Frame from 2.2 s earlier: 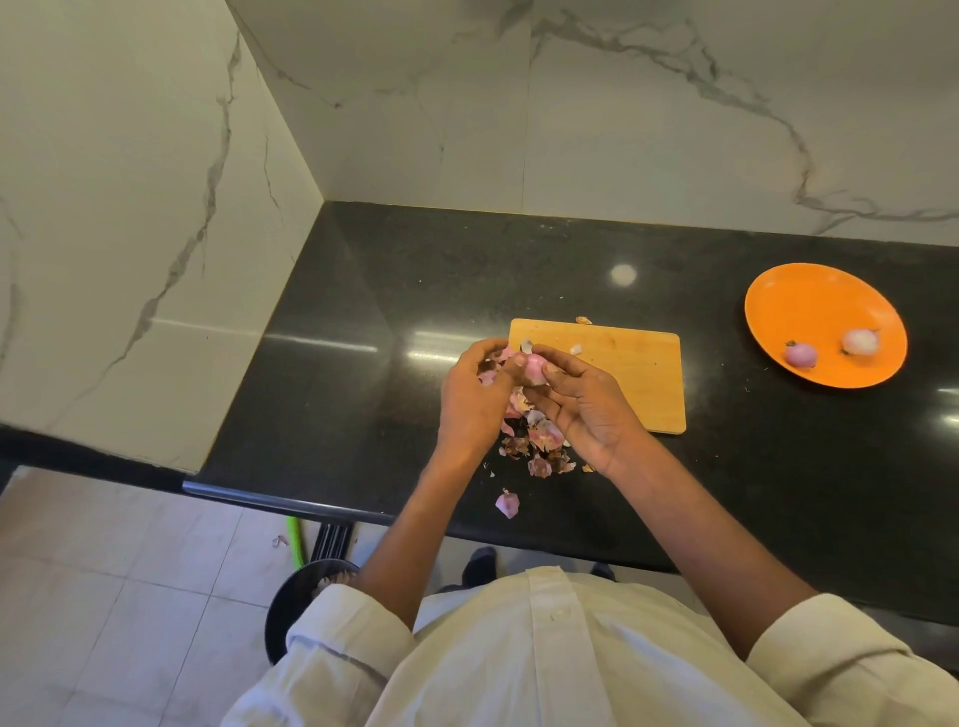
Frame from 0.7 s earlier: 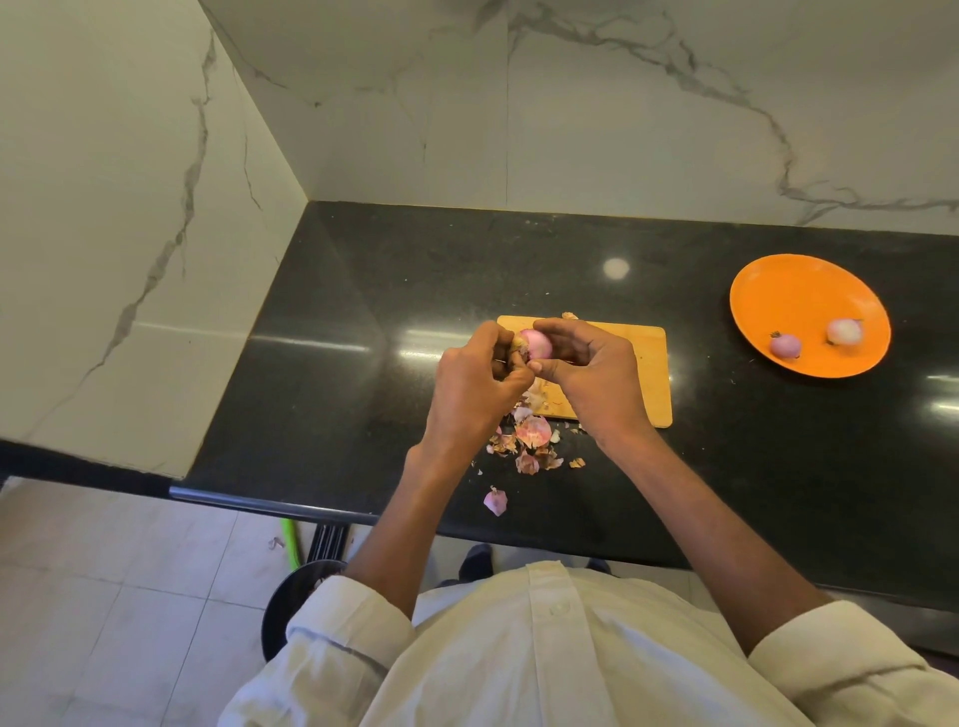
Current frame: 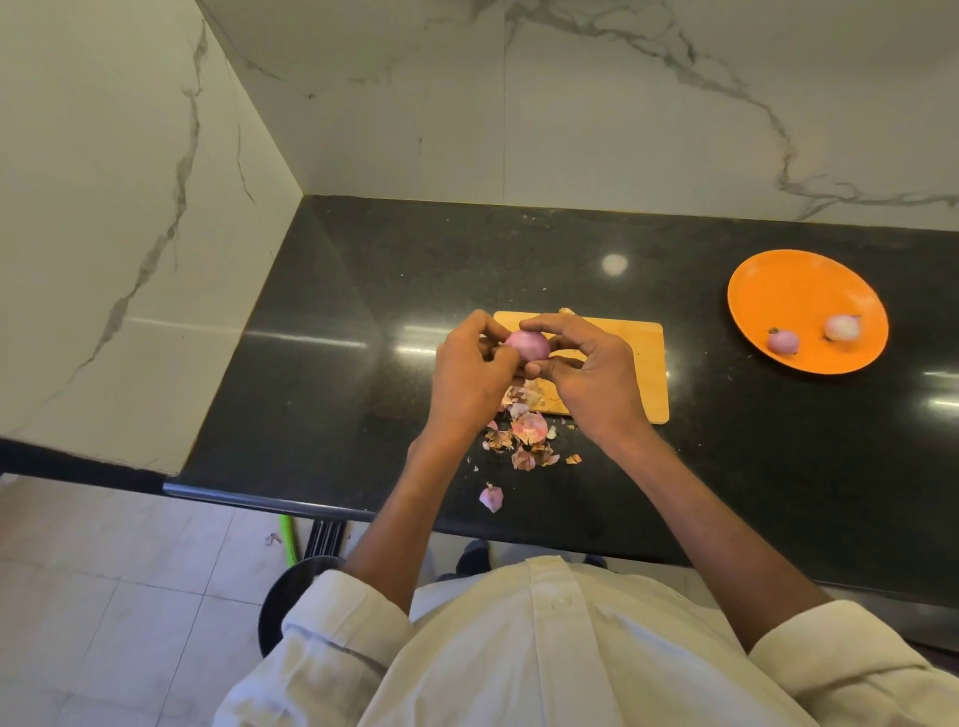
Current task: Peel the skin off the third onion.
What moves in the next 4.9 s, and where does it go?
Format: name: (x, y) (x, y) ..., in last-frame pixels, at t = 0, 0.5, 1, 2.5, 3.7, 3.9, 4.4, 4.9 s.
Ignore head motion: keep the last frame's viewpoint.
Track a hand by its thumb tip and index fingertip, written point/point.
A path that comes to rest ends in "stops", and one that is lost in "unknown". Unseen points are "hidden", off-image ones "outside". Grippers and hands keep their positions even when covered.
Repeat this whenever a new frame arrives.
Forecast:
left hand: (516, 347)/(512, 342) (511, 335)/(513, 336) (509, 326)/(516, 340) (533, 348)/(518, 325) (534, 349)/(523, 336) (523, 345)/(518, 344) (521, 354)/(517, 340) (515, 346)/(515, 337)
right hand: (531, 363)/(526, 324) (541, 357)/(534, 317) (537, 362)/(538, 322) (543, 339)/(532, 320) (539, 334)/(533, 309) (535, 339)/(526, 317) (536, 337)/(530, 311) (545, 322)/(531, 308)

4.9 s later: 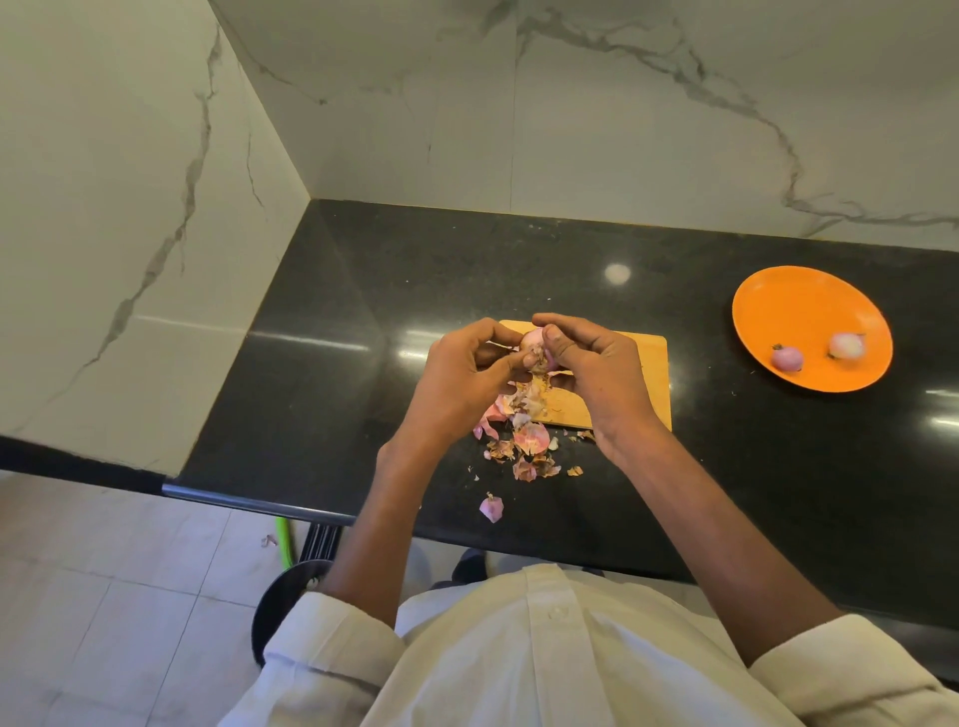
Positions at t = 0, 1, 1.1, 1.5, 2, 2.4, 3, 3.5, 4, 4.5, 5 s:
small red onion: (539, 349) (530, 357) (529, 358) (540, 350) (535, 347) (529, 345) (527, 334) (526, 337) (531, 338) (529, 346) (527, 346)
left hand: (519, 357)/(519, 348) (539, 371)/(522, 358) (534, 365)/(521, 357) (525, 368)/(519, 348) (516, 361)/(513, 347) (526, 353)/(513, 332) (515, 341)/(514, 319) (522, 349)/(515, 324) (525, 344)/(517, 330) (526, 358)/(511, 353) (534, 361)/(520, 354)
right hand: (549, 334)/(536, 320) (533, 339)/(520, 332) (533, 340)/(519, 331) (551, 328)/(529, 324) (536, 348)/(527, 319) (535, 331)/(524, 312) (536, 337)/(529, 315) (531, 340)/(520, 317) (539, 328)/(527, 314) stops

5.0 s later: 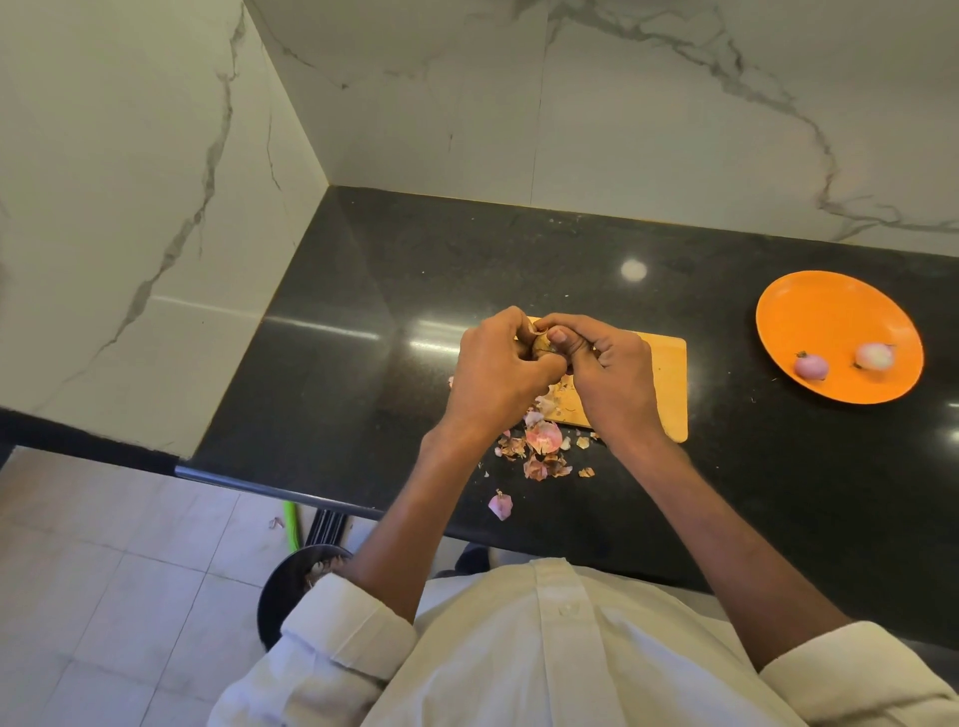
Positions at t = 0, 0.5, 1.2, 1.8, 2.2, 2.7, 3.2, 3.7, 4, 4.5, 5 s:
small red onion: (545, 345) (562, 337) (560, 343) (558, 338) (555, 337) (551, 344) (547, 352) (561, 342) (569, 345) (557, 340) (565, 334)
left hand: (552, 361)/(538, 353) (547, 334)/(543, 334) (549, 353)/(542, 341) (530, 337)/(538, 340) (538, 346)/(536, 329) (556, 358)/(543, 343) (553, 356)/(546, 342) (535, 343)/(540, 333) (542, 350)/(549, 339) (543, 350)/(548, 337) (510, 324)/(524, 322)
right hand: (560, 332)/(543, 317) (573, 305)/(556, 305) (563, 326)/(544, 333) (571, 320)/(554, 318) (568, 321)/(559, 306) (563, 334)/(559, 311) (559, 338)/(557, 319) (580, 324)/(565, 318) (586, 315)/(560, 317) (567, 307)/(544, 318) (585, 298)/(555, 316)

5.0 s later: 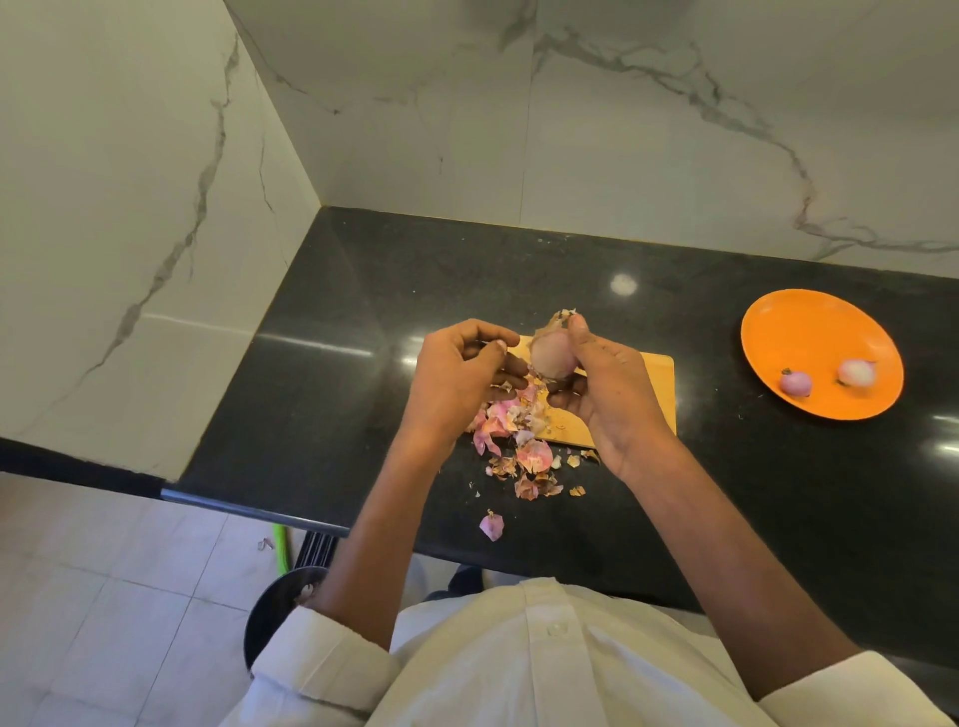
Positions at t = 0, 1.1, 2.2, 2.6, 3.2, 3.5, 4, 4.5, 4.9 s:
small red onion: (553, 354) (557, 359) (548, 376) (544, 378) (549, 387) (551, 385) (577, 368) (564, 360) (563, 358)
left hand: (498, 344)/(513, 342) (502, 359)/(515, 354) (486, 386)/(506, 383) (546, 385)/(546, 361) (502, 366)/(514, 392) (507, 378)/(514, 374) (568, 366)/(569, 359) (562, 373)/(562, 342) (547, 357)/(557, 338)
right hand: (572, 319)/(542, 336) (560, 359)/(557, 328) (554, 371)/(547, 355) (562, 351)/(543, 375) (566, 358)/(527, 377) (554, 361)/(540, 370) (594, 358)/(568, 341) (586, 361)/(580, 333) (584, 353)/(584, 329)

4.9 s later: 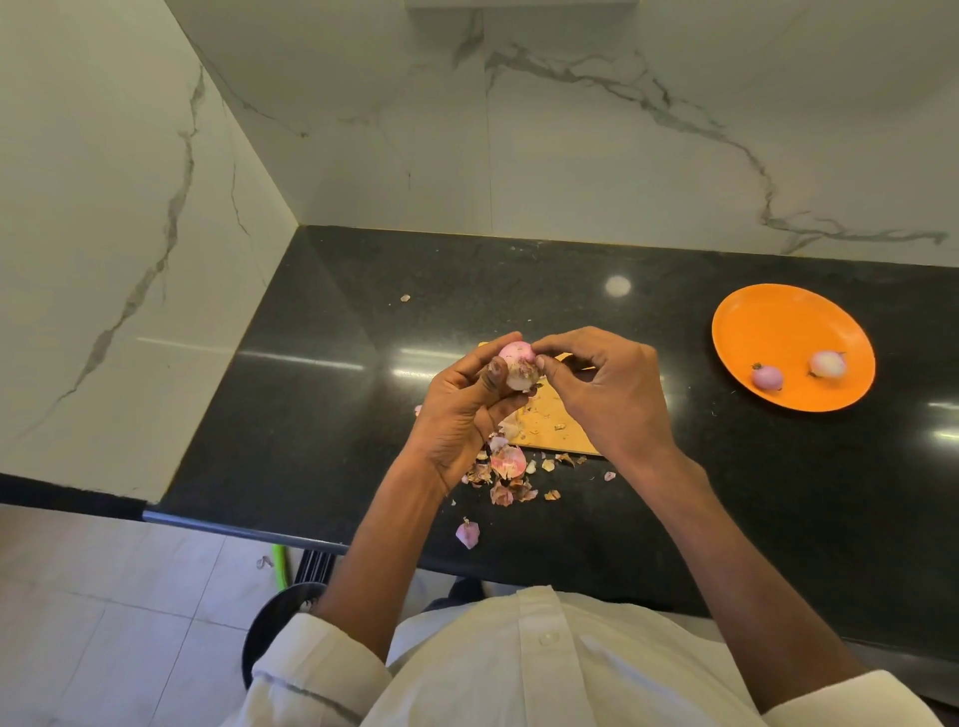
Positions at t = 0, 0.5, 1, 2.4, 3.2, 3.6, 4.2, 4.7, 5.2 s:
small red onion: (518, 364) (535, 338) (538, 341) (539, 342) (537, 333) (538, 330) (534, 326) (521, 340) (528, 336)
left hand: (502, 365)/(515, 344) (522, 348)/(520, 325) (532, 352)/(524, 328) (538, 348)/(534, 327) (525, 337)/(540, 311) (519, 332)/(529, 307) (527, 328)/(518, 310) (524, 348)/(512, 338) (499, 334)/(508, 334)
right hand: (537, 359)/(536, 335) (549, 356)/(538, 309) (553, 333)/(534, 304) (562, 297)/(530, 327) (562, 286)/(525, 315) (565, 282)/(524, 308) (553, 302)/(530, 297) (524, 325)/(503, 315) (550, 298)/(514, 313)

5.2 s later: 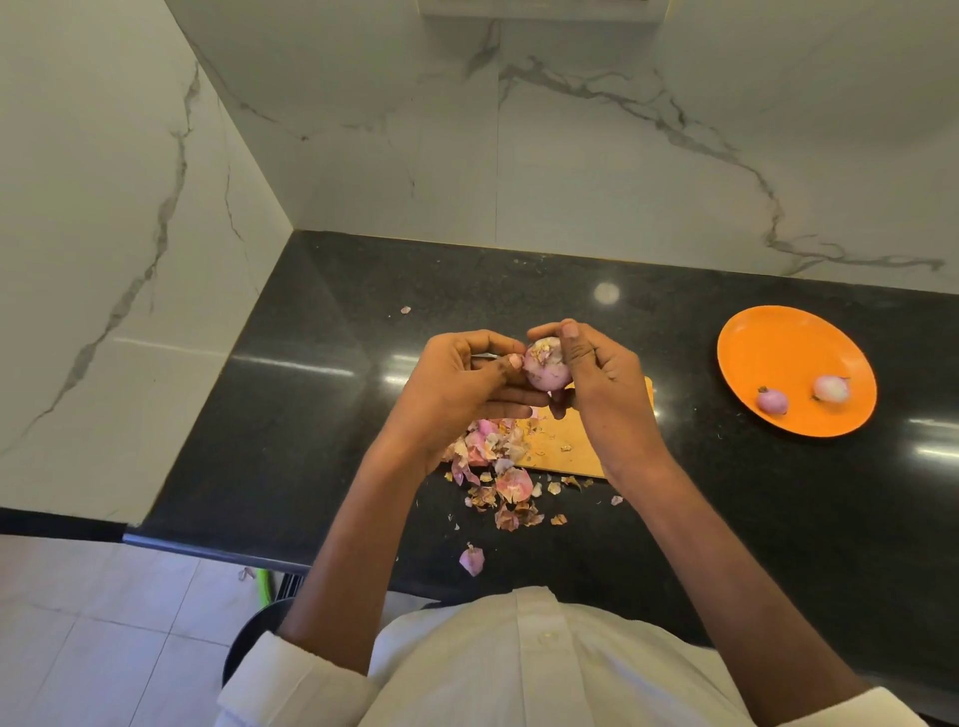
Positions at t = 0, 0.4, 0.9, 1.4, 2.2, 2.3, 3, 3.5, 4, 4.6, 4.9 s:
small red onion: (547, 364) (557, 376) (553, 390) (546, 405) (556, 373) (560, 373) (554, 356) (555, 353) (541, 359) (560, 369) (559, 373)
left hand: (516, 361)/(525, 360) (543, 381)/(546, 380) (553, 391)/(568, 415) (549, 398)/(565, 414) (543, 358)/(535, 365) (542, 360)/(533, 365) (516, 342)/(506, 346) (533, 358)/(533, 351) (538, 362)/(523, 360) (542, 378)/(537, 362) (557, 371)/(545, 376)
right hand: (572, 325)/(532, 339) (575, 324)/(551, 346) (565, 333)/(540, 359) (544, 349)/(530, 379) (579, 325)/(558, 343) (583, 322)/(562, 339) (574, 334)/(550, 322) (575, 335)/(554, 326) (560, 338)/(532, 332) (578, 324)/(549, 349) (578, 324)/(551, 353)

